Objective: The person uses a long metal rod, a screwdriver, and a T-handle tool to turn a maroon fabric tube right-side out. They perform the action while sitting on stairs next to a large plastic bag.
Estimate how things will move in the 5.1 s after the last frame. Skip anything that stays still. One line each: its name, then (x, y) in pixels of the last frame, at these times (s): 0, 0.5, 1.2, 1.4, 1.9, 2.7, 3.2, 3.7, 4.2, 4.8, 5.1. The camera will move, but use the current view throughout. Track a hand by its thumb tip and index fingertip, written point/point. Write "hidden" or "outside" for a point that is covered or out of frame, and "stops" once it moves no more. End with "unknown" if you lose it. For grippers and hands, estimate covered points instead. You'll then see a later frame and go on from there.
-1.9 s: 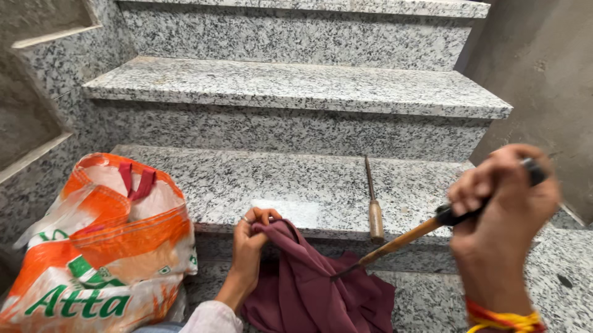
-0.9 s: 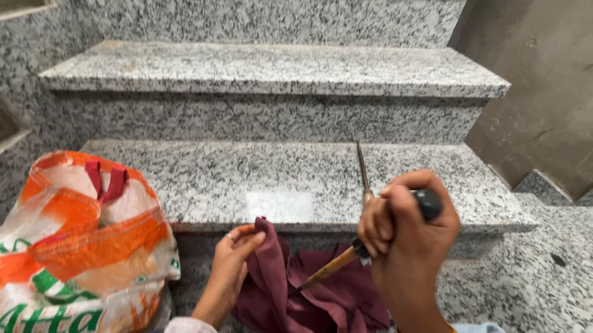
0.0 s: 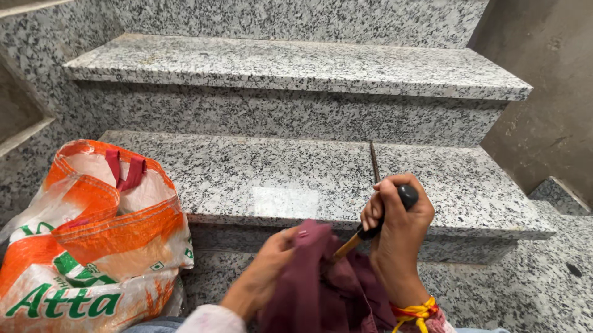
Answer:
long black-handled screwdriver: (348, 246) (351, 242) (375, 248) (338, 300) (334, 276) (302, 234) (320, 274) (314, 273) (321, 267) (313, 242) (311, 237)
maroon fabric: (317, 285) (333, 302) (325, 297) (311, 299) (308, 288) (328, 298) (326, 302) (304, 293) (322, 304) (335, 314) (335, 310)
left hand: (310, 244)/(321, 233) (347, 247)/(340, 254) (258, 226)/(268, 236) (229, 232)/(244, 230) (249, 224)/(267, 225) (315, 249)/(328, 248) (294, 245)/(304, 248) (235, 221)/(243, 219) (291, 240)/(294, 235) (328, 263)/(335, 265) (326, 273)/(327, 259)
right hand: (382, 181)/(382, 191) (384, 184)/(384, 193) (485, 227)/(467, 231) (401, 326)/(394, 320) outside/(368, 327) (340, 295)/(335, 295) (347, 312)/(341, 301) (375, 319)/(362, 316) (366, 313)/(356, 309) (356, 302)/(343, 291) (347, 305)/(346, 292)

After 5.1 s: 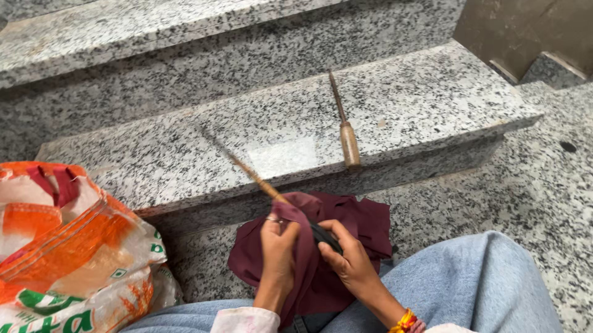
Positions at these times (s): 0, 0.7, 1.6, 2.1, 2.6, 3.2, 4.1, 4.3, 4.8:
long black-handled screwdriver: (270, 190) (271, 184) (279, 179) (295, 175) (275, 183) (287, 174) (386, 178) (403, 182) (412, 192)
maroon fabric: (310, 252) (308, 254) (310, 251) (308, 251) (308, 253) (321, 243) (298, 252) (320, 256) (315, 258)
left hand: (295, 220)/(292, 207) (293, 212)/(305, 211) (304, 219)/(307, 208) (285, 215)/(302, 212) (286, 219)/(303, 210) (320, 224)/(326, 223) (338, 240)/(339, 227) (325, 236)/(326, 229) (322, 223)/(328, 222)
right hand: (319, 244)/(319, 232) (315, 248)/(321, 231) (327, 242)/(322, 235) (335, 231)/(319, 230) (329, 237)/(314, 239) (334, 234)/(332, 225) (372, 199)/(360, 199) (391, 192)/(382, 190) (396, 196)/(388, 195)

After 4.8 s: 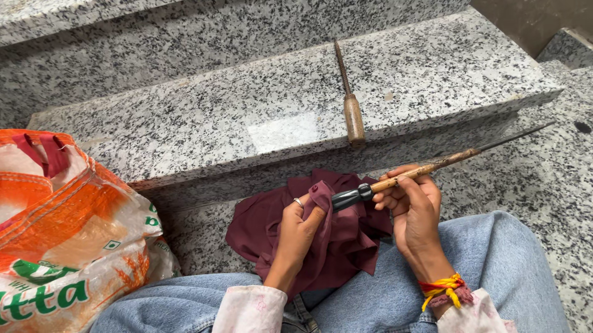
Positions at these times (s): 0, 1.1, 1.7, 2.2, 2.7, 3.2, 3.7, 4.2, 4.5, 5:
long black-handled screwdriver: (422, 171) (432, 173) (418, 176) (450, 175) (424, 173) (431, 170) (400, 176) (424, 171) (433, 175) (399, 174)
maroon fabric: (317, 236) (319, 236) (322, 236) (314, 229) (320, 235) (311, 233) (313, 233) (320, 236) (315, 229) (301, 224)
left hand: (325, 201)/(331, 200) (331, 211)/(327, 199) (327, 215)/(331, 206) (295, 190)/(303, 187) (318, 201)/(329, 214) (288, 185)/(292, 199) (348, 214)/(354, 213) (331, 219)/(326, 220) (307, 205)/(313, 195) (352, 225)/(363, 223)
right hand: (404, 176)/(395, 174) (414, 175)/(407, 173) (393, 184)/(388, 182) (440, 174)/(437, 171) (398, 182)/(395, 181) (408, 177)/(404, 175) (373, 194)/(368, 194) (399, 182)/(398, 183) (411, 183)/(411, 179) (376, 196)/(374, 193)

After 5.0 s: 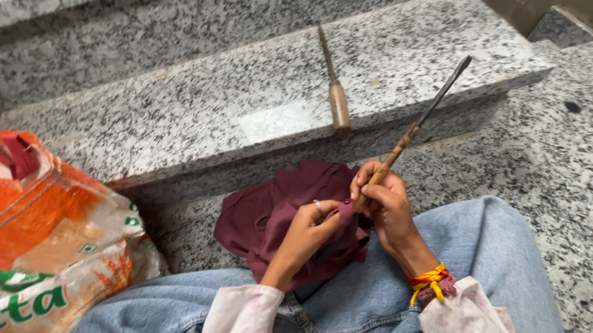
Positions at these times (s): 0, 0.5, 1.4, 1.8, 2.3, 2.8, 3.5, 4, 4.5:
long black-handled screwdriver: (389, 162) (418, 161) (370, 150) (260, 176) (301, 209) (283, 184) (290, 217) (262, 192) (270, 214)
left hand: (344, 215)/(354, 214) (348, 220)/(347, 229) (279, 181)/(296, 183) (276, 180)/(289, 188) (184, 182)/(201, 192) (271, 174)/(282, 173) (177, 179)/(187, 179) (256, 185)/(269, 181) (200, 181)/(218, 182)
right hand: (366, 186)/(364, 183) (410, 155)/(402, 157) (356, 192)/(363, 159) (305, 233)/(302, 200) (351, 228)/(339, 205) (317, 219)/(317, 198) (360, 239)/(345, 223) (302, 237)/(299, 210) (317, 242)/(313, 219)

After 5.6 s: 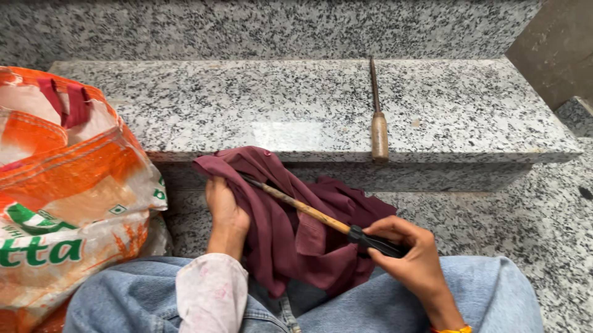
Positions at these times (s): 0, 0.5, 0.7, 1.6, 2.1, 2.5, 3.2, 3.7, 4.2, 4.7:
long black-handled screwdriver: (315, 214) (328, 190) (322, 185) (313, 214) (312, 194) (308, 185) (294, 172) (331, 170) (272, 193) (218, 167)
maroon fabric: (295, 227) (308, 228) (317, 235) (296, 231) (315, 232) (312, 213) (312, 194) (328, 214) (284, 202) (281, 234)
left hand: (214, 166)/(222, 160) (255, 174)/(258, 166) (308, 192)/(311, 186) (211, 173)/(231, 165) (292, 192)/(296, 186) (259, 140)/(274, 141) (218, 86)/(232, 99) (304, 117)/(316, 137) (214, 128)/(225, 134) (248, 167)/(257, 163)
right hand: (370, 251)/(369, 233) (378, 241)/(380, 226) (361, 238)/(363, 221) (380, 246)/(381, 231) (356, 234)/(360, 221) (347, 234)/(351, 219) (342, 230)/(345, 217) (350, 220)/(357, 207) (324, 240)/(324, 221) (267, 192)/(271, 173)

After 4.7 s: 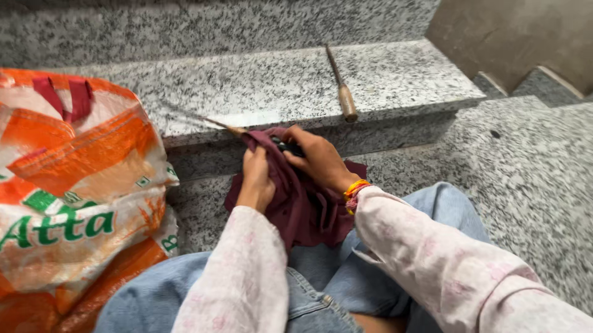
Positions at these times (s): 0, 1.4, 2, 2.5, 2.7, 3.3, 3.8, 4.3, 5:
long black-handled screwdriver: (241, 132) (294, 165) (304, 164) (309, 161) (284, 166) (284, 169) (268, 169) (310, 166) (249, 163)
maroon fabric: (295, 196) (300, 198) (305, 199) (309, 198) (306, 197) (310, 202) (306, 204) (301, 199) (311, 203)
left hand: (262, 137)/(269, 134) (214, 171)/(219, 168) (228, 166)/(232, 162) (228, 162)/(235, 161) (236, 161)/(245, 159) (249, 163)/(252, 161) (260, 167)/(262, 163) (225, 161)/(228, 159) (284, 163)/(290, 164)
right hand: (285, 153)/(288, 137) (366, 159)/(370, 147) (374, 157)/(374, 149) (380, 157)/(381, 148) (356, 166)/(354, 158) (353, 164)/(349, 160) (340, 175)/(329, 170) (377, 158)/(371, 159) (335, 175)/(321, 174)

